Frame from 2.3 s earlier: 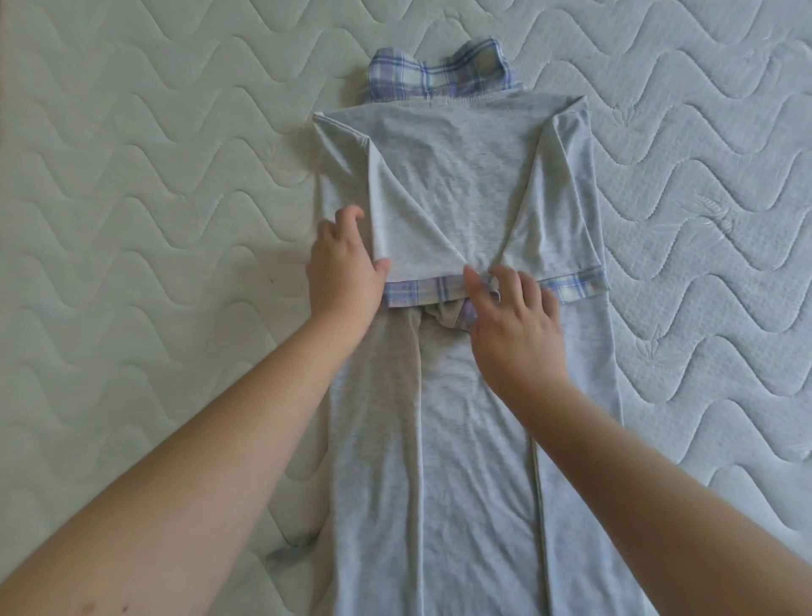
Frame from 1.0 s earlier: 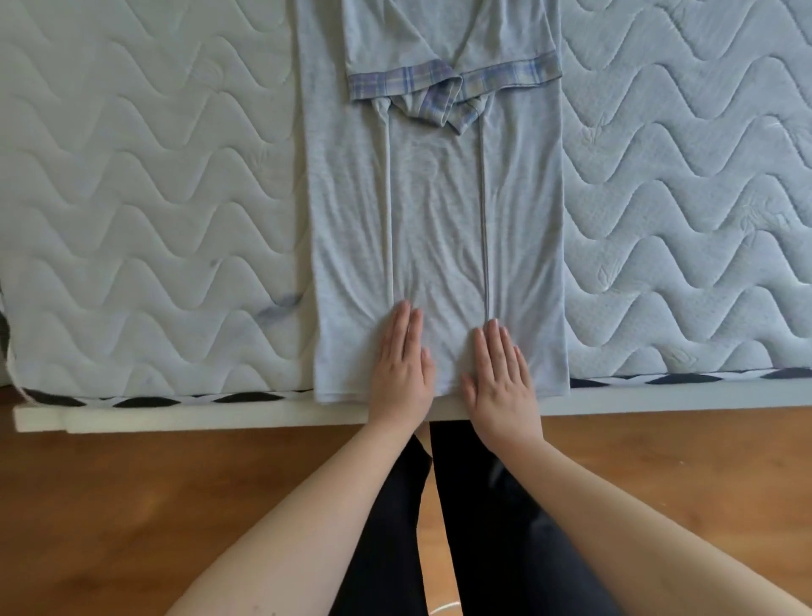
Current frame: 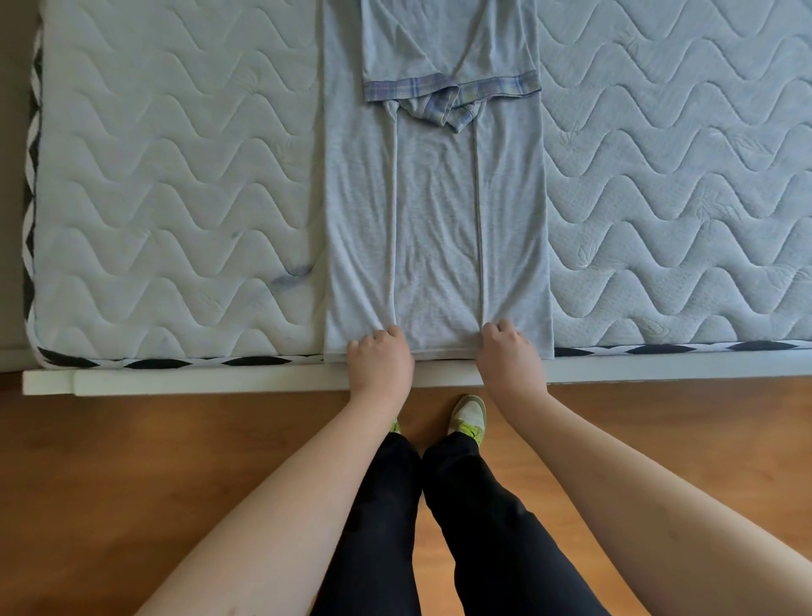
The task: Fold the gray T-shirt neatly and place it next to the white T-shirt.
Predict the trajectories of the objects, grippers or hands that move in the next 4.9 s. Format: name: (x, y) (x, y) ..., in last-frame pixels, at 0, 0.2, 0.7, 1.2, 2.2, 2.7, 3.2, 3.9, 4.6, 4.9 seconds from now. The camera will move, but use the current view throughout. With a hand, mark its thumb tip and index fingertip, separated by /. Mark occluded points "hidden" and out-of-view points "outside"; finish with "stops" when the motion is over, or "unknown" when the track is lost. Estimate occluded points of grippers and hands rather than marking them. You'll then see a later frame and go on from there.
gray T-shirt with plaid collar: (436, 140) (436, 142) (434, 149) (439, 155) (457, 169) (451, 300) (423, 387) (456, 346) (425, 259) (423, 238)
left hand: (391, 345)/(386, 342) (398, 333)/(385, 343) (344, 306)/(341, 310) (355, 361)/(360, 347) (332, 391)/(369, 358) (300, 548)/(341, 512) outside (300, 573)/(341, 536) (293, 257)/(331, 267) (295, 165)/(339, 172)
right hand: (502, 348)/(492, 347) (492, 339)/(496, 338) (530, 316)/(531, 325) (549, 364)/(541, 339) (637, 350)/(617, 338) (665, 559)/(667, 564) outside (692, 552)/(656, 513) (586, 259)/(567, 249) (562, 159)/(554, 165)

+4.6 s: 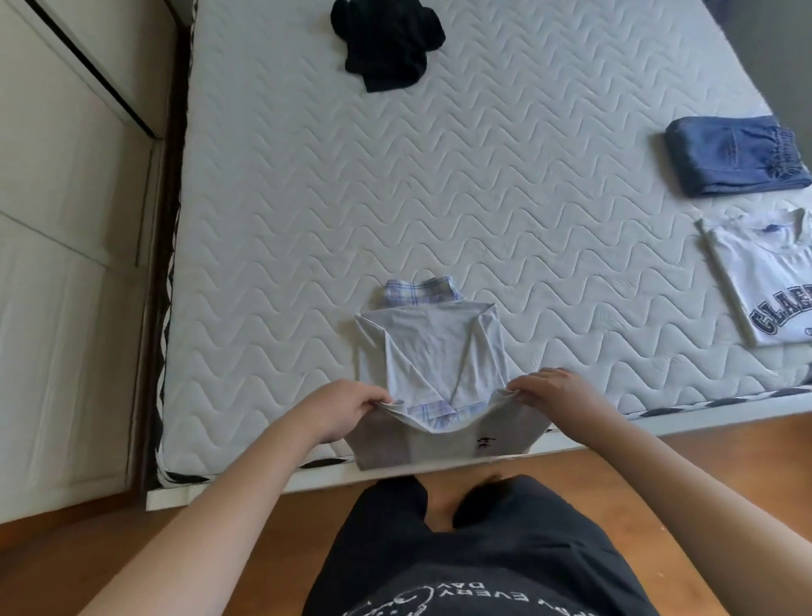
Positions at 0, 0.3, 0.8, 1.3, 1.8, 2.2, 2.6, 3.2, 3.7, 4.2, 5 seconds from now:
gray T-shirt with plaid collar: (435, 387) (431, 367) (432, 354) (430, 365) (431, 359) (424, 243) (427, 231) (426, 283) stops
left hand: (373, 401)/(390, 403) (364, 349)/(385, 347) (370, 304)/(380, 300) (378, 301)/(377, 298) (388, 314)/(382, 307) (370, 238)/(355, 224) (365, 259)/(369, 249) (411, 354)/(396, 337) (420, 332)/(420, 312) (410, 342)/(409, 318) (402, 313)/(393, 306)
right hand: (513, 390)/(506, 384) (497, 337)/(495, 337) (470, 287)/(469, 291) (458, 288)/(462, 290) (455, 304)/(466, 297) (475, 226)/(496, 219) (492, 241)/(489, 239) (484, 337)/(481, 327) (466, 303)/(461, 306) (452, 330)/(439, 315) (452, 302)/(459, 290)

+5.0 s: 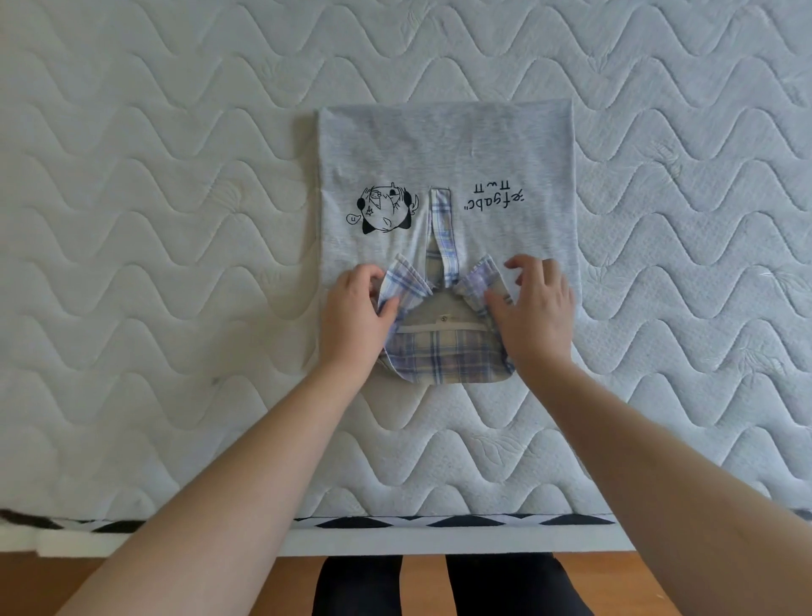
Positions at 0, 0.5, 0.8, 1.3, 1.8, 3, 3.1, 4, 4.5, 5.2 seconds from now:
left hand: (395, 298)/(381, 281) (383, 347)/(368, 325) (364, 334)/(363, 337) (371, 342)/(367, 341) (359, 315)/(360, 306) (406, 327)/(413, 304) (407, 319)/(412, 299) (467, 289)/(455, 285) (476, 265)/(458, 282) (427, 292)/(411, 291)
right hand: (491, 290)/(509, 267) (404, 267)/(409, 271) (446, 274)/(454, 260) (520, 344)/(516, 354) (537, 318)/(523, 318) (494, 341)/(493, 320) (499, 320)/(513, 284) (494, 294)/(499, 286) (505, 315)/(510, 309) (533, 323)/(536, 352)

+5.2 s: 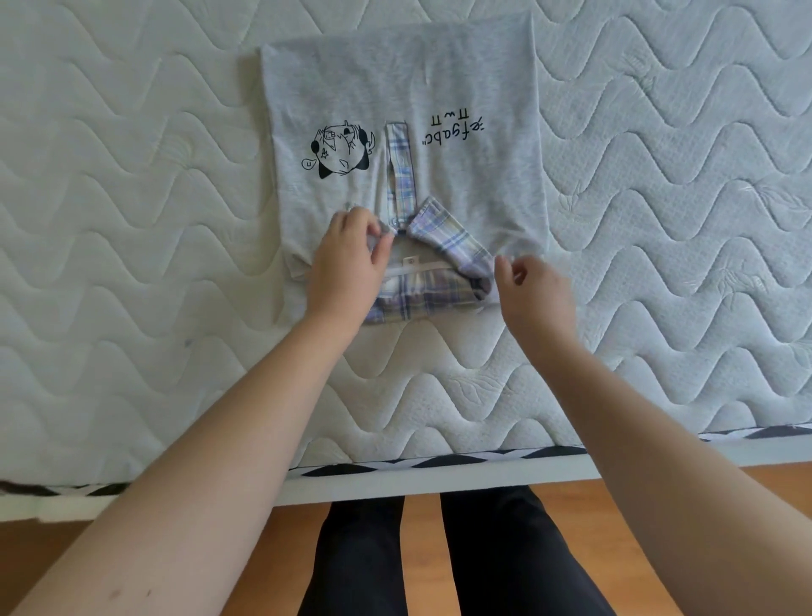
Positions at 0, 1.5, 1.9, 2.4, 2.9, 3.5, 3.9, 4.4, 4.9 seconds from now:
left hand: (388, 231)/(372, 232) (357, 282)/(347, 294) (341, 298)/(354, 315) (335, 301)/(330, 327) (349, 302)/(337, 290) (387, 260)/(371, 213) (371, 238)/(377, 222) (396, 239)/(400, 234) (390, 249)/(369, 210)
right hand: (501, 256)/(506, 287) (467, 276)/(482, 278) (488, 289)/(496, 292) (483, 283)/(500, 294) (472, 302)/(490, 305) (443, 244)/(441, 203) (446, 225)/(441, 210) (436, 246)/(432, 218) (418, 232)/(411, 199)

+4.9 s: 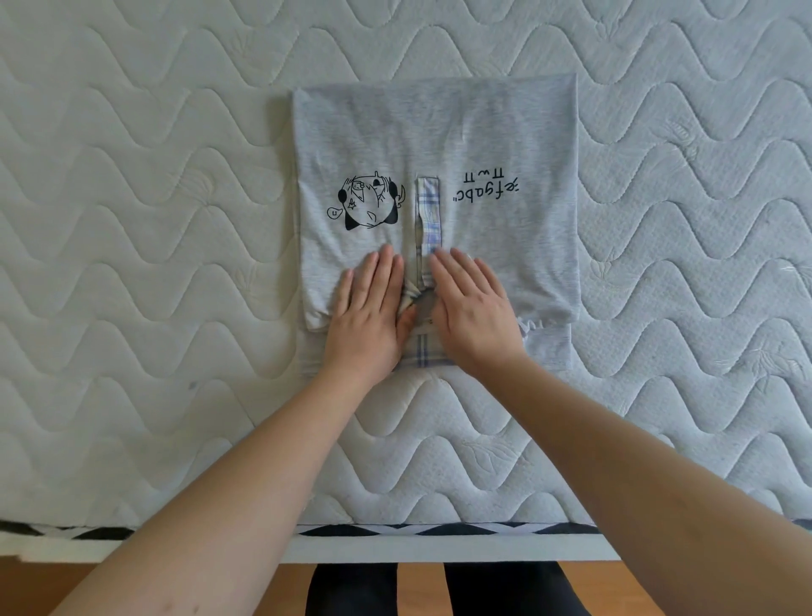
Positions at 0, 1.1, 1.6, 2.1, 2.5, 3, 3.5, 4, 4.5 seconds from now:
gray T-shirt with plaid collar: (438, 224) (434, 230) (498, 324) (570, 346) (591, 355) (580, 349) (573, 349) (581, 347) (593, 358)
left hand: (411, 304)/(392, 260) (323, 300)/(320, 320) (431, 431)/(427, 433) (527, 473)/(513, 498) (427, 307)/(403, 288) (397, 305)/(392, 307) (379, 324)/(392, 298) (390, 307)/(398, 297) (426, 315)/(438, 291)
right hand: (444, 294)/(437, 255) (549, 305)/(552, 318) (650, 362)/(655, 386) (752, 366)/(759, 356) (561, 306)/(570, 264) (508, 261)/(512, 217) (558, 221)/(581, 177) (498, 290)/(520, 244) (557, 347)/(581, 310)

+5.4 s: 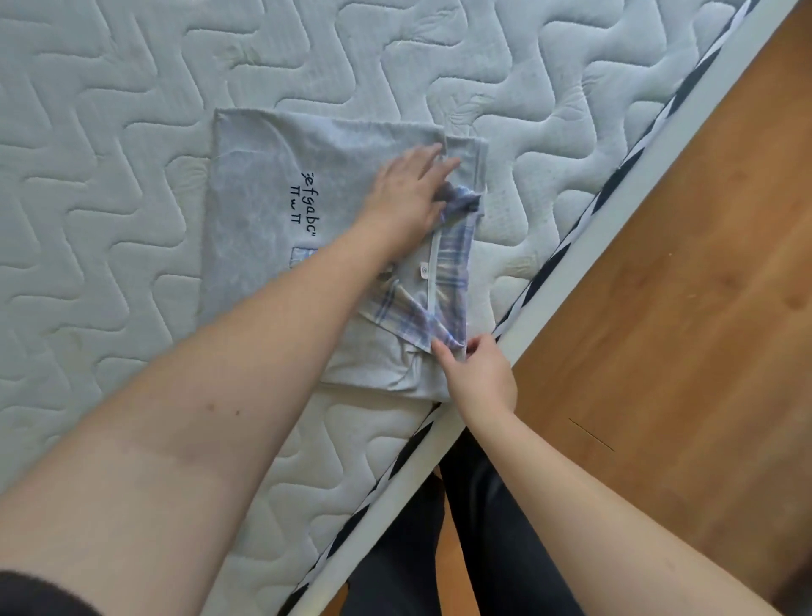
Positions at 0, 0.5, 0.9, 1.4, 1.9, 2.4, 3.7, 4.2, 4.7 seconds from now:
gray T-shirt with plaid collar: (340, 254) (345, 253) (349, 259) (346, 275) (297, 354) (344, 310) (324, 320) outside hidden
left hand: (440, 202)/(450, 155) (447, 191)/(422, 162) (438, 190)/(424, 182) (317, 161)/(303, 152) (68, 274)/(82, 251) (205, 232)/(214, 251) (198, 297)/(207, 309) unknown
right hand: (436, 336)/(463, 354) (439, 335)/(440, 356) (442, 341)/(434, 343) (474, 320)/(460, 303) (429, 191)/(419, 190) (417, 152)/(448, 149) (386, 207)/(393, 230) outside unknown

